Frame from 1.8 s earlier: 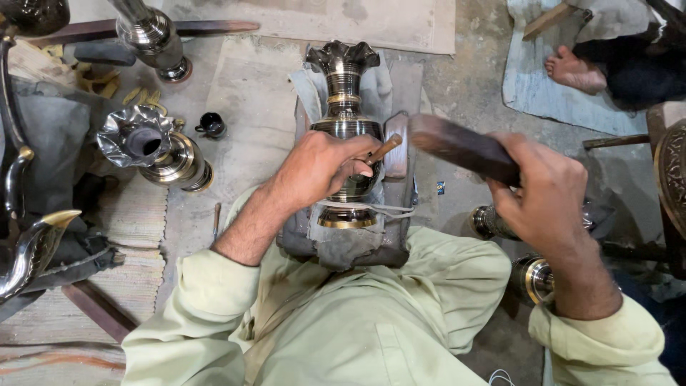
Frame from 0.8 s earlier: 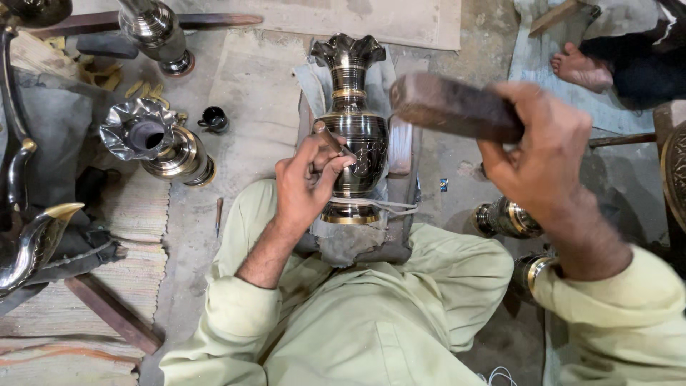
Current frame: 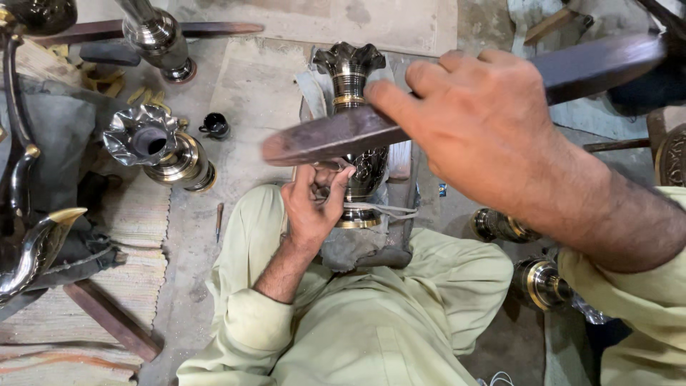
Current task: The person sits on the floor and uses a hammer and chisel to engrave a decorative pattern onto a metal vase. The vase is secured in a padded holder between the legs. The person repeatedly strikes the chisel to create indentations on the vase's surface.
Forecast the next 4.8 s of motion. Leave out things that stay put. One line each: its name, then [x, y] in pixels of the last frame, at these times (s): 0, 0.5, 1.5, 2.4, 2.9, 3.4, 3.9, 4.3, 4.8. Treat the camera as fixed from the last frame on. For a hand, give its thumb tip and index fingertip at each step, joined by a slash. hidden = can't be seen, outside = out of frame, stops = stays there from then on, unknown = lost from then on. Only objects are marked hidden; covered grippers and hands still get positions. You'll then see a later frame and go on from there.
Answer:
dark wooden mallet bar: [461, 102] [466, 176] [392, 205] [436, 227] [463, 221] [477, 220] [470, 181] [488, 163] [486, 190]
small brown chisel: [330, 165] [301, 169] [354, 194] [407, 170] [407, 182] [404, 181] [355, 154] [387, 155] [410, 162]
engraved metal vase with ruffled rim: [353, 139] [353, 139] [362, 138] stops
left hand: [345, 168]/[328, 172] [325, 183]/[314, 162] [369, 203]/[355, 205] [385, 185]/[399, 162] [377, 185]/[394, 172] [378, 187]/[392, 170] [370, 171]/[360, 151] [380, 176]/[381, 152] [374, 174]/[400, 161]
right hand: [416, 116]/[385, 93] [440, 193]/[451, 173] [377, 227]/[394, 214] [420, 243]/[427, 223] [458, 231]/[480, 209] [462, 232]/[481, 214] [459, 194]/[481, 168] [496, 179]/[494, 136] [491, 214]/[503, 180]

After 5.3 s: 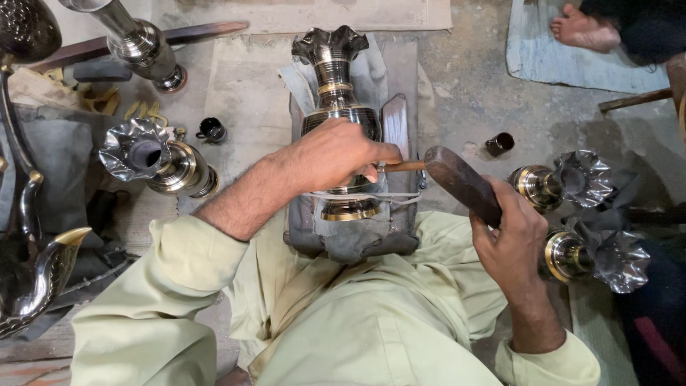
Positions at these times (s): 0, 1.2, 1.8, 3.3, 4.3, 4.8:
dark wooden mallet bar: [474, 193] [491, 152] [459, 131] [471, 170] [492, 130] [479, 120]
small brown chisel: [401, 166] [392, 141] [329, 145] [393, 139] [393, 127] [384, 126]
left hand: [362, 170]/[394, 157] [372, 158]/[380, 139] [350, 153]/[332, 152] [380, 157]/[387, 136] [377, 153]/[384, 124] [372, 151]/[371, 130]
right hand: [473, 206]/[487, 178] [482, 175]/[499, 144] [462, 139]/[461, 106] [481, 193]/[486, 156] [478, 162]/[493, 133] [487, 144]/[490, 104]

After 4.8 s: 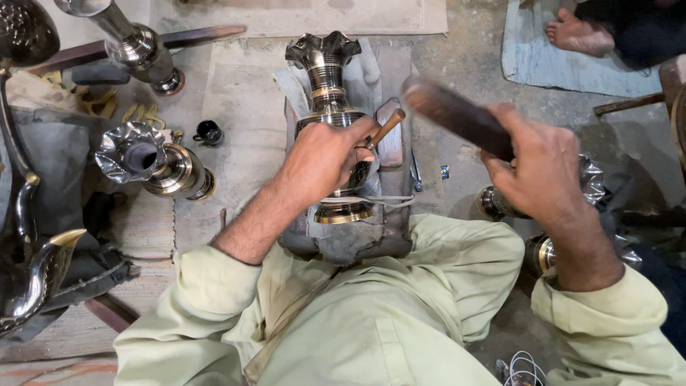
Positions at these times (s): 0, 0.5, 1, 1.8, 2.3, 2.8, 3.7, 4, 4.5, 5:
dark wooden mallet bar: [477, 127] [481, 122] [465, 115] [486, 110] [494, 113] [409, 195] [436, 202] [459, 165] [474, 145] [496, 89]
small brown chisel: [384, 131] [376, 131] [333, 140] [365, 132] [387, 136] [315, 168] [342, 119] [383, 132] [389, 133] [361, 125]
left hand: [372, 155]/[371, 135] [368, 157]/[364, 137] [353, 151]/[335, 147] [363, 153]/[358, 133] [376, 155]/[376, 136] [345, 180]/[332, 168] [346, 158]/[344, 132] [366, 159]/[373, 130] [365, 158]/[374, 133] [358, 153]/[350, 130]
right hand: [485, 150]/[488, 112] [485, 134]/[487, 95] [474, 132]/[468, 93] [488, 129]/[482, 84] [490, 143]/[491, 102] [384, 217]/[402, 192] [423, 212]/[420, 191] [441, 190]/[453, 168] [474, 170]/[479, 133] [471, 121]/[485, 81]

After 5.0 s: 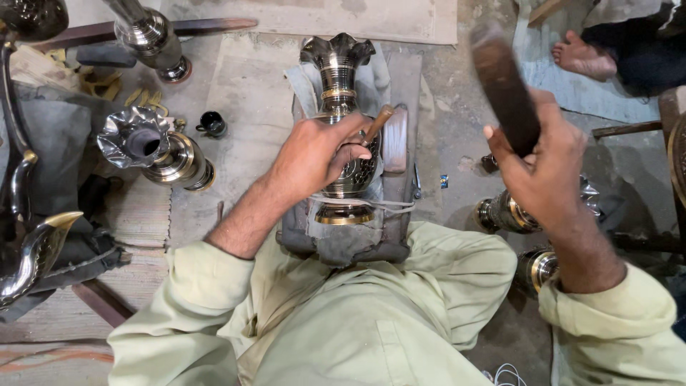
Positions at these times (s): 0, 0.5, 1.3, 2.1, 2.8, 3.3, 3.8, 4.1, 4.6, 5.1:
dark wooden mallet bar: [511, 102] [470, 82] [476, 84] [479, 116] [480, 116] [469, 69] [453, 67] [465, 64] [438, 54] [465, 90]
small brown chisel: [375, 127] [337, 133] [333, 136] [358, 104] [374, 116] [334, 126] [315, 135] [323, 139] [325, 127] [350, 111]
left hand: [371, 154]/[365, 130] [351, 150]/[334, 142] [351, 147]/[333, 143] [363, 139]/[359, 112] [369, 146]/[362, 122] [350, 143]/[332, 125] [337, 143]/[320, 141] [342, 144]/[325, 145] [343, 141]/[327, 138] [349, 138]/[345, 111]
right hand: [484, 130]/[502, 93] [458, 104]/[428, 50] [467, 100]/[427, 57] [476, 150]/[482, 117] [487, 136]/[486, 96] [450, 79]/[423, 44] [437, 81]/[405, 46] [430, 75]/[390, 57] [443, 71]/[409, 40] [462, 110]/[464, 67]

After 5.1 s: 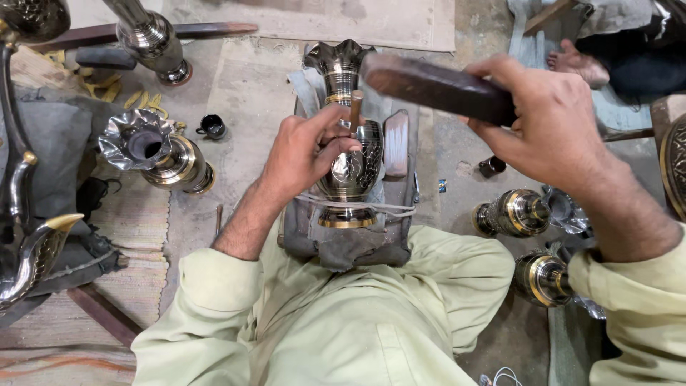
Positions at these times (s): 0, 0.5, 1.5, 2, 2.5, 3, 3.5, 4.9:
dark wooden mallet bar: [472, 96] [473, 67] [467, 59] [442, 62] [437, 127] [385, 208] [388, 200] [448, 92]
small brown chisel: [355, 115] [335, 114] [310, 140] [322, 139] [290, 170] [339, 204] [354, 192] [331, 116]
left hand: [353, 142]/[350, 115] [347, 137]/[335, 117] [331, 146]/[315, 136] [340, 143]/[324, 146] [316, 180]/[304, 166] [361, 218]/[350, 206] [372, 215]/[369, 198] [346, 137]/[329, 117]
right hand: [468, 117]/[471, 74] [470, 83]/[445, 48] [410, 72]/[387, 56] [399, 66]/[377, 51] [423, 173]/[430, 130] [378, 230]/[388, 216] [369, 223]/[383, 204] [442, 106]/[429, 66]

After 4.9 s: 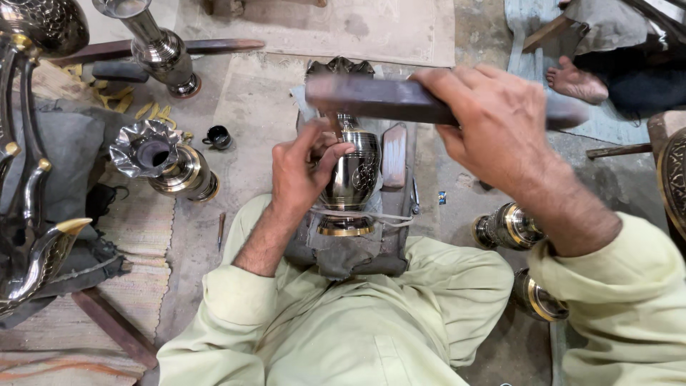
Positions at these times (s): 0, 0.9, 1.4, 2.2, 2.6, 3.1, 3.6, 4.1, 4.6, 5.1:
dark wooden mallet bar: [445, 103] [477, 92] [484, 115] [483, 136] [503, 96] [475, 79] [420, 50] [429, 72] [474, 52] [487, 76]
small brown chisel: [334, 125] [332, 109] [375, 124] [376, 140] [353, 117] [330, 119] [311, 132] [330, 129] [327, 131] [313, 133]
left hand: [348, 146]/[332, 127] [345, 139]/[334, 119] [365, 150]/[363, 127] [359, 158]/[367, 136] [353, 143]/[351, 115] [343, 140]/[332, 121] [335, 145]/[318, 137] [344, 147]/[331, 132] [347, 149]/[329, 141] [334, 138]/[322, 133]
right hand: [439, 117]/[426, 79] [478, 112]/[470, 78] [491, 127]/[486, 94] [494, 155]/[488, 121] [487, 111]/[507, 84] [467, 91]/[445, 62] [393, 66]/[370, 47] [424, 94]/[396, 57] [446, 65]/[421, 47] [461, 86]/[436, 73]

